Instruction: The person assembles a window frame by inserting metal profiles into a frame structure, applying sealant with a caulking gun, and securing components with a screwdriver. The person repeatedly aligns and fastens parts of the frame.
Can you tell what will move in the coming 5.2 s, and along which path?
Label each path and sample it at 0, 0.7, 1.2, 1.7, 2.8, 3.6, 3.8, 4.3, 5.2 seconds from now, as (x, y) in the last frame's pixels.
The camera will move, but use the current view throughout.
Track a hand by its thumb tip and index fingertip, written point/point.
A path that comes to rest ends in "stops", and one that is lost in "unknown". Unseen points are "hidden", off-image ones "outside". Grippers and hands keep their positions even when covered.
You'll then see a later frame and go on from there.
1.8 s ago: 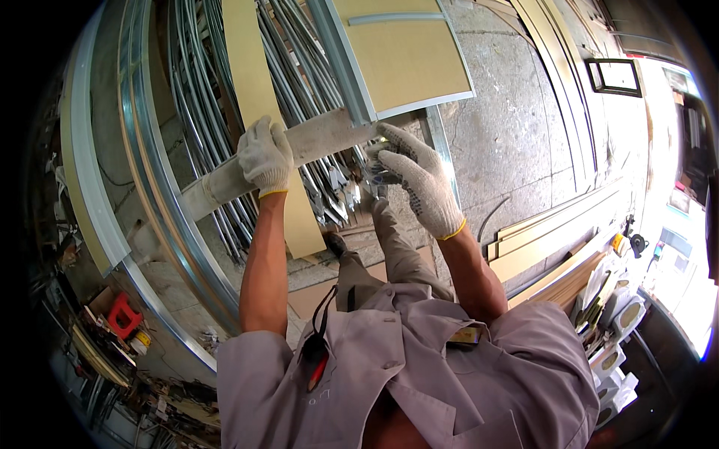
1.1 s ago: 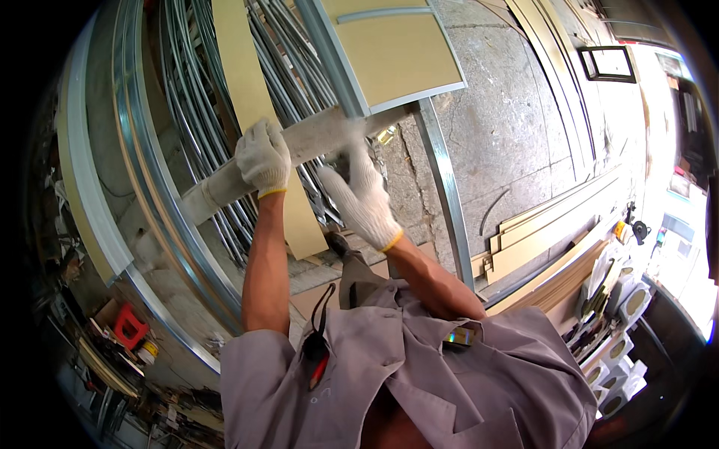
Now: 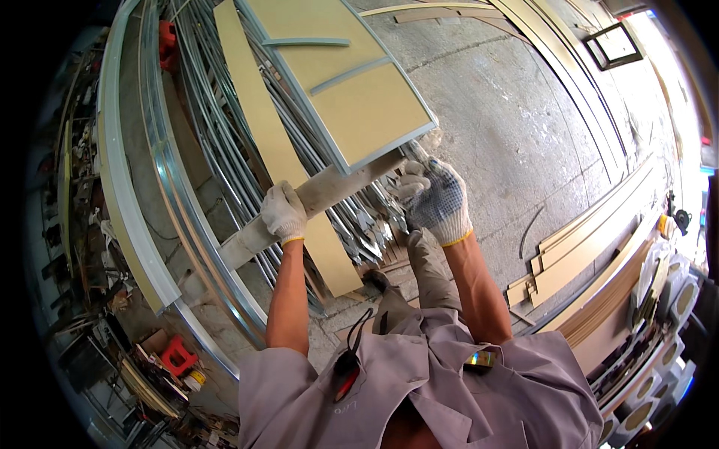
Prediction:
short gray metal strip: (306, 42) (306, 42) (360, 116) (419, 212) (388, 148) (375, 137) stops
left hand: (288, 184)/(285, 184) (288, 186)/(284, 184) (289, 184)/(285, 183) (388, 219)/(399, 202) (368, 155)/(373, 146) (346, 149)/(354, 138) (341, 150)/(352, 140) (349, 150)/(355, 143) (345, 152)/(353, 146)
right hand: (435, 159)/(425, 161) (371, 54)/(369, 13) (342, 32)/outside (455, 216)/(452, 197) (431, 145)/(421, 137) (420, 139)/(412, 135) (423, 151)/(412, 142) (427, 152)/(416, 144) (424, 154)/(414, 148)

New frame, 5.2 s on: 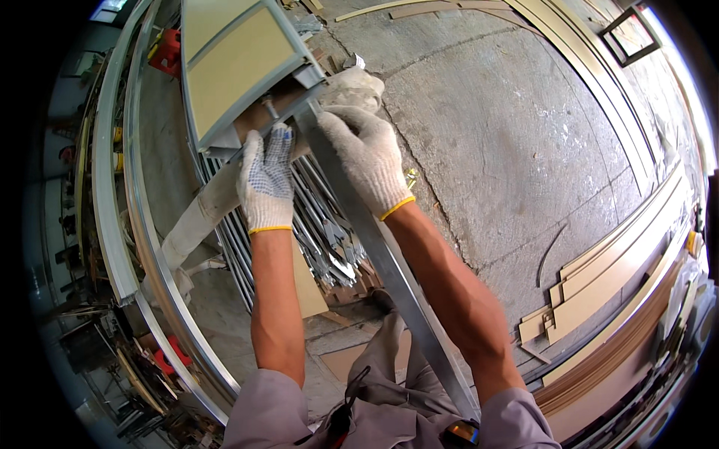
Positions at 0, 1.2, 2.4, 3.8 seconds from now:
short gray metal strip: (286, 113) (280, 108) (286, 101) (274, 106)
left hand: (251, 134)/(267, 128) (259, 125)/(266, 120) (257, 122)/(266, 118) (245, 127)/(255, 124)
right hand: (328, 118)/(327, 117) (332, 79)/(338, 78) (352, 64)/(355, 59) (357, 255)/(386, 186)

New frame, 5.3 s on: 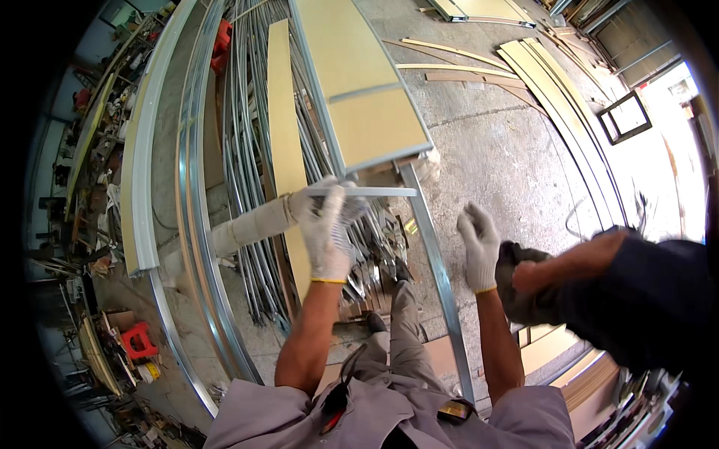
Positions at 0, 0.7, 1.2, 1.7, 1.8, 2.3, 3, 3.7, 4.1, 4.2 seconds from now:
short gray metal strip: (364, 92) (364, 81) (412, 76) (370, 135) (341, 169) (224, 354) (256, 445) outside outside outside
short gray metal strip: (365, 192) (367, 113) (354, 114) (311, 180) (290, 229) (260, 388) (281, 448) outside outside outside
left hand: (341, 189)/(333, 177) (337, 114)/(336, 115) (313, 124)/(319, 124) (277, 189)/(281, 183) (263, 241)/(268, 233) (250, 390)/(250, 382) (276, 448)/(275, 444) outside outside outside
right hand: (459, 219)/(467, 202) (394, 86)/(397, 82) (445, 101)/(444, 98) (407, 157)/(398, 163) (381, 190)/(374, 195) (261, 349)/(264, 346) (274, 438)/(269, 434) outside outside outside

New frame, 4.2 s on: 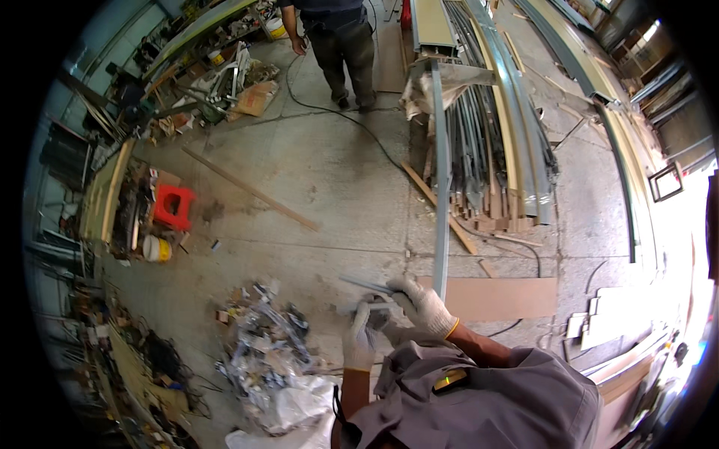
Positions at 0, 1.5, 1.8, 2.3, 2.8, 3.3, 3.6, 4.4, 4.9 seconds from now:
short gray metal strip: (368, 285) (461, 97) (445, 73) (437, 66) stops
short gray metal strip: (373, 306) (446, 45) (440, 33) stops
left hand: (359, 306)/(366, 298) (429, 40)/(437, 43) (417, 47)/(419, 52) (426, 64)/(425, 65) (428, 60)/(423, 62) (423, 61)/(422, 66) stops
right hand: (395, 300)/(389, 287) (473, 95)/(472, 99) (462, 75)/(460, 79) (452, 64)/(450, 69) (449, 64)/(447, 67) (445, 60)/(441, 65) stops

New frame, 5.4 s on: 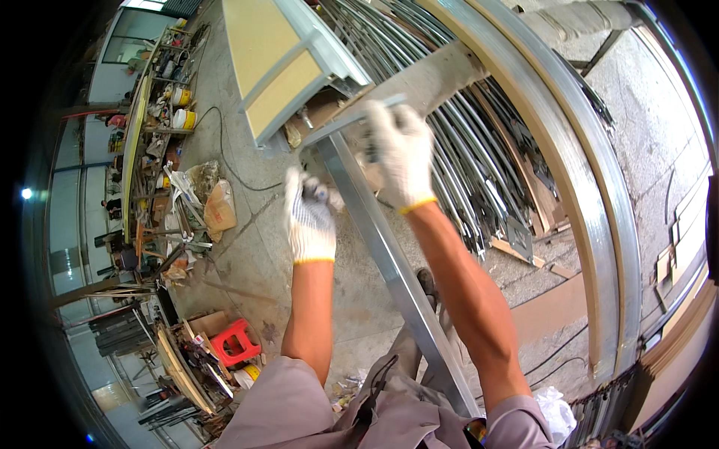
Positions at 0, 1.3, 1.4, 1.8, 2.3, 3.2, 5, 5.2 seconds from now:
short gray metal strip: (352, 117) (268, 69) stops
short gray metal strip: (276, 67) (359, 134) (354, 127) (334, 125) (333, 119) (323, 123) (321, 127) (318, 129)
left hand: (285, 165)/(294, 168) (335, 161)/(332, 142) (330, 157)/(322, 140) (302, 160)/(317, 155) (291, 151)/(309, 146) (285, 148)/(297, 151) stops
right hand: (375, 104)/(371, 120) (362, 134)/(365, 144) (359, 124)/(359, 134) (344, 112)/(347, 127) (343, 109)/(344, 123) (336, 106)/(341, 113) (342, 107)/(344, 119) (341, 107)/(342, 120)

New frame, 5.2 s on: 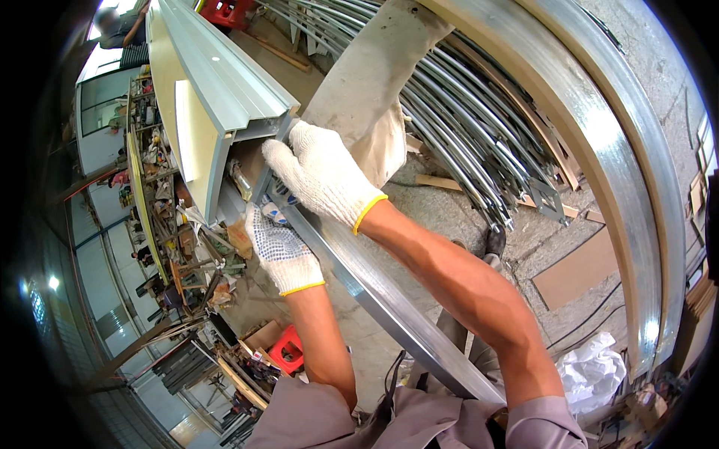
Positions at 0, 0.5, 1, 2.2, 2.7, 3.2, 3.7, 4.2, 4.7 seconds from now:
short gray metal strip: (183, 129) (183, 129) (183, 129) (183, 129) (183, 129) (183, 129) (183, 129) (183, 118) (283, 186)
short gray metal strip: (266, 171) (266, 170) (265, 171) (278, 154) (288, 149) (288, 150) (285, 189) (338, 106) (377, 191)
left hand: (245, 205)/(259, 197) (246, 206)/(258, 205) (245, 200)/(258, 196) (264, 197)/(268, 190) (266, 188)/(275, 185) (269, 188)/(276, 182) (254, 243)/(268, 223) (179, 139)/(180, 136) (281, 212)/(267, 203)
right hand: (273, 144)/(287, 152) (269, 143)/(285, 147) (270, 138)/(288, 150) (303, 95)/(304, 116) (309, 100)/(313, 117) (308, 107)/(310, 120) (299, 136)/(305, 141) (317, 12)/(311, 51) (329, 132)/(328, 148)

